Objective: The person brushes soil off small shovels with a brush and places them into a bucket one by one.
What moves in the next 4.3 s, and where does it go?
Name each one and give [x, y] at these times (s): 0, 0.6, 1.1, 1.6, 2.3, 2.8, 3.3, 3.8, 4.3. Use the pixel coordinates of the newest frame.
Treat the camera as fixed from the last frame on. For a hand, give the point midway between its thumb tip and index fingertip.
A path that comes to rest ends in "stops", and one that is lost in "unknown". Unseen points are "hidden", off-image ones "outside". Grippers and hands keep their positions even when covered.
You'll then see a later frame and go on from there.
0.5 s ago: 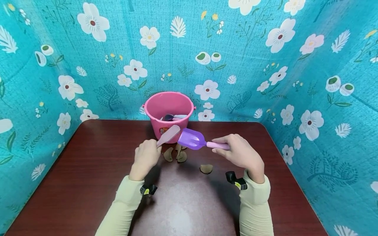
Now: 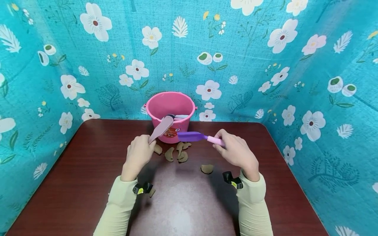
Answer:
pink brush: [161, 128] [163, 128] [182, 136] [180, 136] [186, 138] [180, 136] [183, 136] [182, 138] [174, 133]
left hand: [157, 145] [159, 145] [175, 151] [173, 151] [176, 152] [173, 151] [176, 151] [176, 152] [169, 147]
right hand: [217, 144] [210, 142] [205, 146] [208, 146] [208, 145] [211, 146] [211, 146] [213, 144] [213, 142]

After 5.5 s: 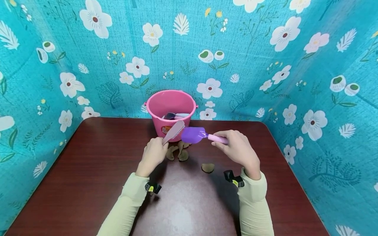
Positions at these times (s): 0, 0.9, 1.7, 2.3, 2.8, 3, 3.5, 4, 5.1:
pink brush: [174, 131] [185, 135] [184, 134] [182, 134] [184, 134] [190, 138] [180, 135] [167, 134] [133, 150]
purple shovel with pink handle: [202, 135] [201, 136] [201, 136] [203, 136] [203, 136] [202, 137] [205, 134] [209, 122] [169, 112]
left hand: [170, 146] [181, 151] [179, 150] [178, 150] [178, 151] [182, 153] [176, 150] [163, 149] [131, 163]
right hand: [215, 141] [213, 142] [214, 141] [217, 141] [215, 141] [212, 143] [218, 140] [221, 130] [175, 113]

